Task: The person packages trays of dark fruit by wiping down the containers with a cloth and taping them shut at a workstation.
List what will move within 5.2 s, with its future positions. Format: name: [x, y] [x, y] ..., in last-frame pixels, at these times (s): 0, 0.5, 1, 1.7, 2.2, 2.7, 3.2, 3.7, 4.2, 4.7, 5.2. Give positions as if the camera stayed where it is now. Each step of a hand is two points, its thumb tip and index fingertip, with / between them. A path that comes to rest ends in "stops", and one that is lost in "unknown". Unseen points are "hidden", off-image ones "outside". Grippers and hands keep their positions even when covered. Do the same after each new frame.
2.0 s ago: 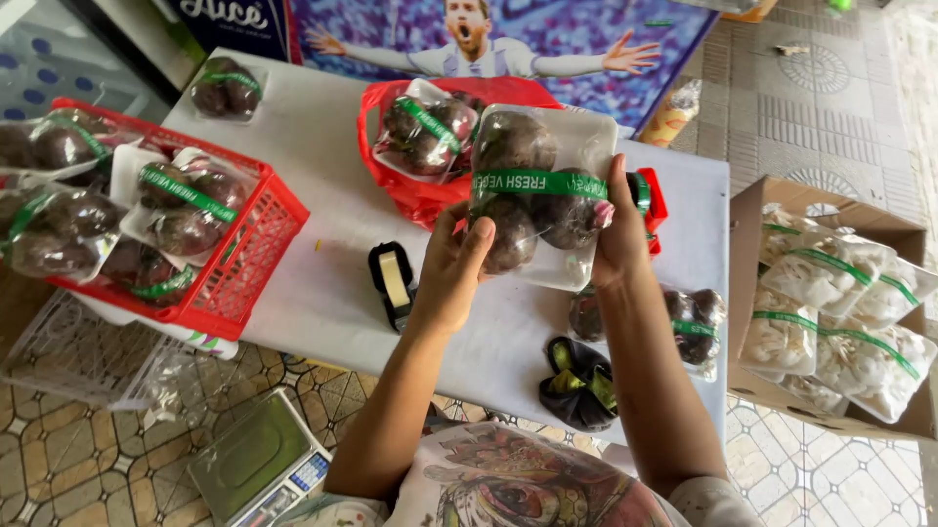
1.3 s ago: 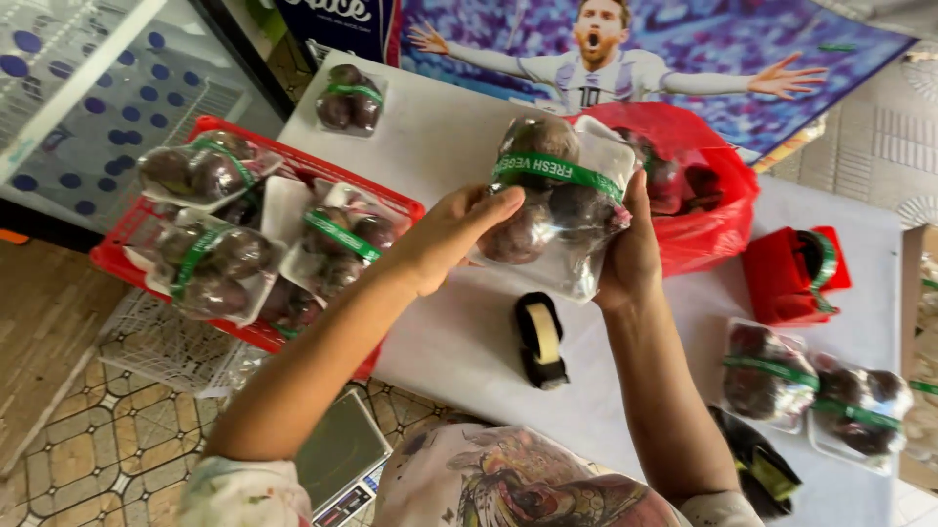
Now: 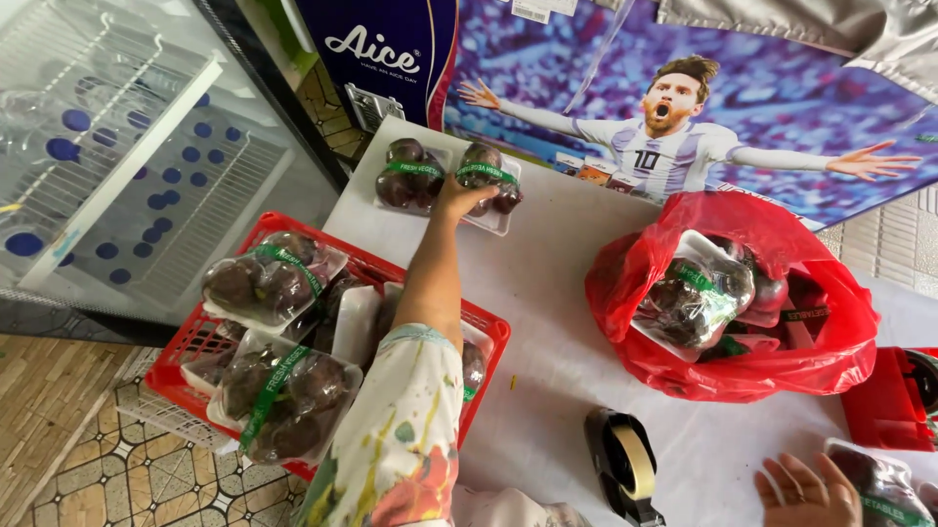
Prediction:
wrapped tray of dark fruit with green band: [471, 366] [471, 366] [471, 366] [440, 375] [421, 360] [545, 349] [765, 441] outside outside outside outside
left hand: [498, 190]/[461, 174] [489, 199]/[465, 200] [525, 228]/[504, 192] [455, 363]/[395, 345] [419, 354]/[377, 325] [500, 286]/[535, 274] [714, 388]/[739, 387] outside outside outside outside
right hand: [820, 472]/[817, 459] [771, 446]/[758, 426] [605, 410]/[580, 434] [517, 414]/[507, 402] [552, 407]/[541, 397] [673, 434]/[661, 424] outside outside outside outside outside

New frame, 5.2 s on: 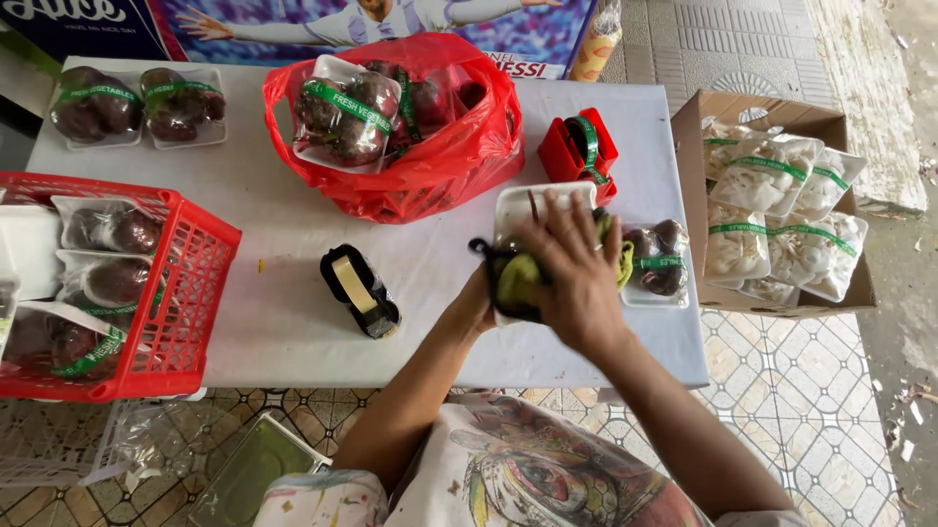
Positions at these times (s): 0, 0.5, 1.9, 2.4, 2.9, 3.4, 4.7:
wrapped tray of dark fruit with green band: [542, 252] [533, 282] [524, 176] [494, 148] [528, 181] [558, 212] [544, 267]
green and black cloth: [535, 275] [543, 289] [626, 184] [518, 285] [585, 261] [509, 302] [574, 319]
left hand: [507, 244]/[554, 245] [505, 259]/[537, 267] [484, 182]/[524, 157] [436, 166]/[473, 130] [489, 220]/[536, 174] [500, 182]/[560, 174] [554, 278]/[525, 217]
right hand: [524, 269]/[517, 226] [510, 231]/[507, 201] [624, 158]/[607, 153] [519, 283]/[531, 238] [617, 244]/[579, 219] [623, 217]/[580, 203] [533, 212]/[537, 161]

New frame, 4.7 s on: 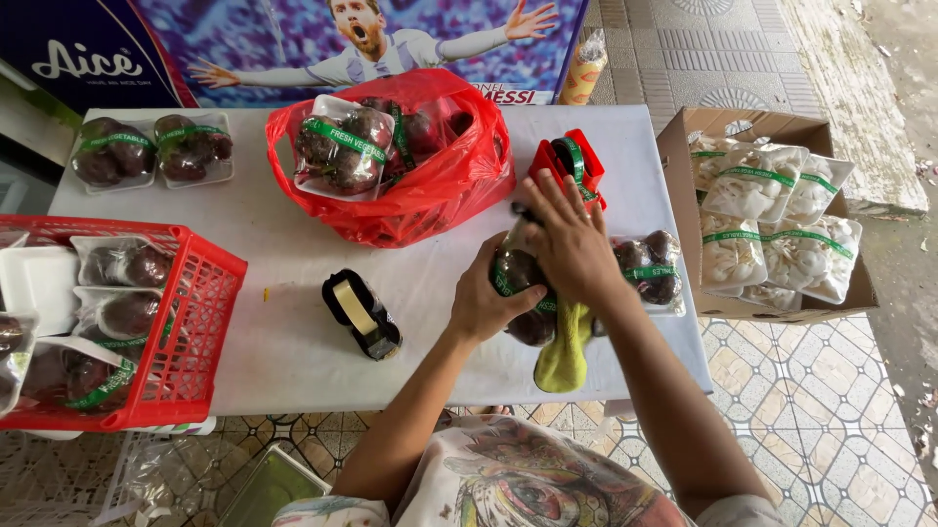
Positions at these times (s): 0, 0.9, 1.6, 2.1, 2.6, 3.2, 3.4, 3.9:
wrapped tray of dark fruit with green band: [535, 281] [536, 262] [553, 273] [522, 256] [476, 239] [478, 228] [473, 237] [456, 264]
green and black cloth: [563, 329] [572, 320] [547, 362] [516, 372] [495, 347] [468, 426] stops
left hand: [544, 291]/[514, 234] [514, 254]/[495, 228] [524, 241]/[510, 207] [452, 227]/[528, 219] [397, 211]/[476, 197] [416, 207]/[464, 197] [398, 218]/[438, 203] [416, 271]/[407, 232]
right hand: [522, 229]/[523, 181] [595, 227]/[567, 232] [570, 235]/[555, 241] [493, 279]/[497, 222] [558, 267]/[550, 239] [565, 265]/[525, 252] [528, 267]/[511, 259] [520, 287]/[506, 277]

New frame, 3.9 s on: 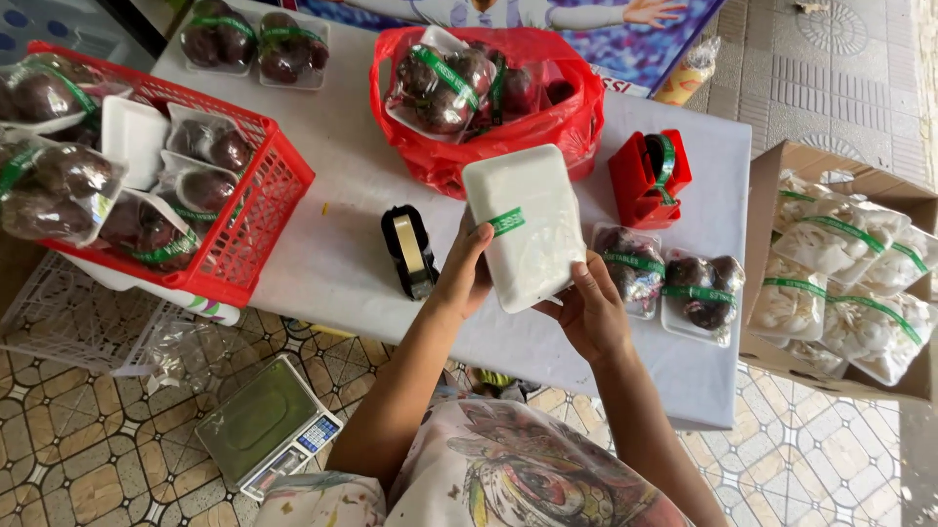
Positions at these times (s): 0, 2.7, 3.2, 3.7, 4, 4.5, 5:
wrapped tray of dark fruit with green band: [525, 227] hidden [315, 445] [236, 244] [303, 129] [375, 149] [387, 148]
green and black cloth: [498, 384] [500, 397] [588, 356] [569, 320] stops
right hand: [582, 267]/[569, 254] [553, 378]/[554, 372] [599, 336]/[604, 330] [451, 273]/[453, 270] [418, 268]/[429, 269] [411, 270]/[413, 278] [397, 272]/[391, 286]

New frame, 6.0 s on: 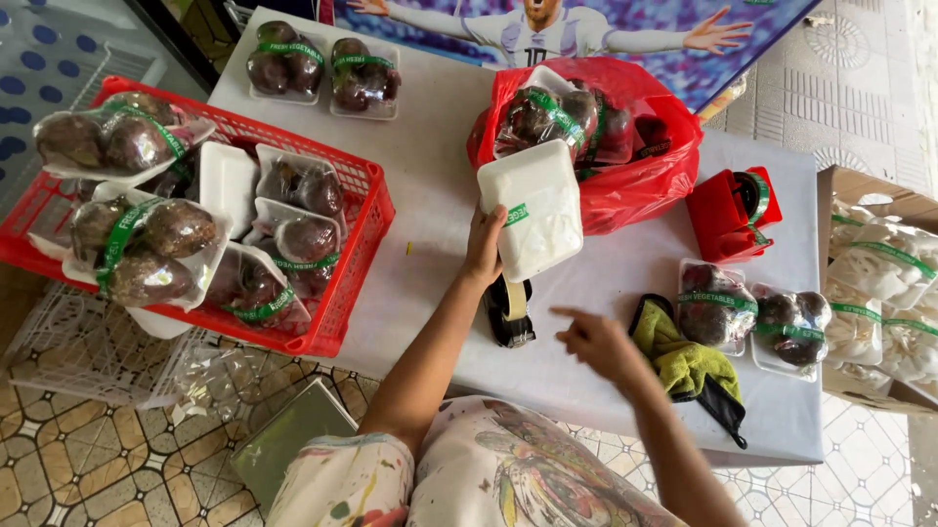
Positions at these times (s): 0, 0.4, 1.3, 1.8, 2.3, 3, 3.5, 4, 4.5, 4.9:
wrapped tray of dark fruit with green band: [531, 209] [568, 227] [557, 228] [559, 218] [552, 223] [511, 195] [511, 204] [517, 203] [604, 287] [593, 290]
left hand: [507, 198]/[502, 185] [552, 223]/[541, 196] [540, 221]/[538, 192] [537, 213]/[532, 204] [530, 206]/[531, 191] [477, 181]/[490, 168] [470, 197]/[492, 187] [488, 203]/[495, 185] [605, 254]/[582, 259] [579, 249]/[562, 276]
right hand: [562, 335]/[555, 318] [579, 216]/[577, 218] [562, 201]/[603, 188] [523, 258]/[533, 190] [519, 233]/[552, 161] [525, 291]/[557, 245] [518, 319]/[515, 323] [536, 309]/[534, 315] [636, 312]/[612, 310] [620, 307]/[613, 302]

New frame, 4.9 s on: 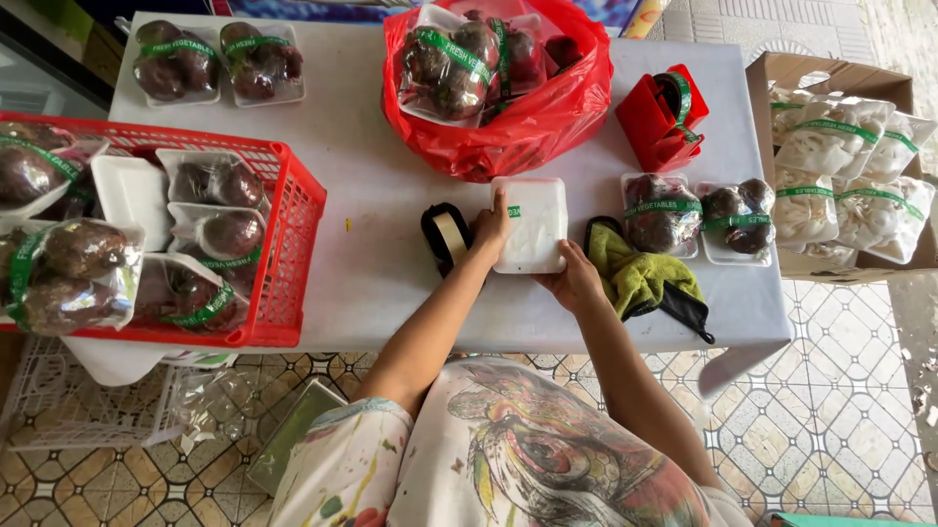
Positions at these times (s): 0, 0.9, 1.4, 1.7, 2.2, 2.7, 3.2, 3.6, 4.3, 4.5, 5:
left hand: [503, 187]/[501, 220] [464, 291]/[441, 275] [462, 293]/[451, 276] [465, 288]/[457, 270] [466, 287]/[459, 271] [460, 287]/[448, 297] [462, 290]/[460, 290] [461, 298]/[462, 297] [541, 177]/[542, 173] [541, 170]/[545, 169] [542, 179]/[541, 176]
right hand: [563, 237]/[560, 235] [522, 244]/[504, 274] [458, 268]/[462, 268] [458, 265]/[459, 268] [455, 343]/[456, 349] [454, 378]/[455, 381] [458, 367]/[457, 372] [466, 372]/[461, 375] [549, 259]/[558, 259] [550, 244]/[560, 249] [548, 248]/[560, 255]

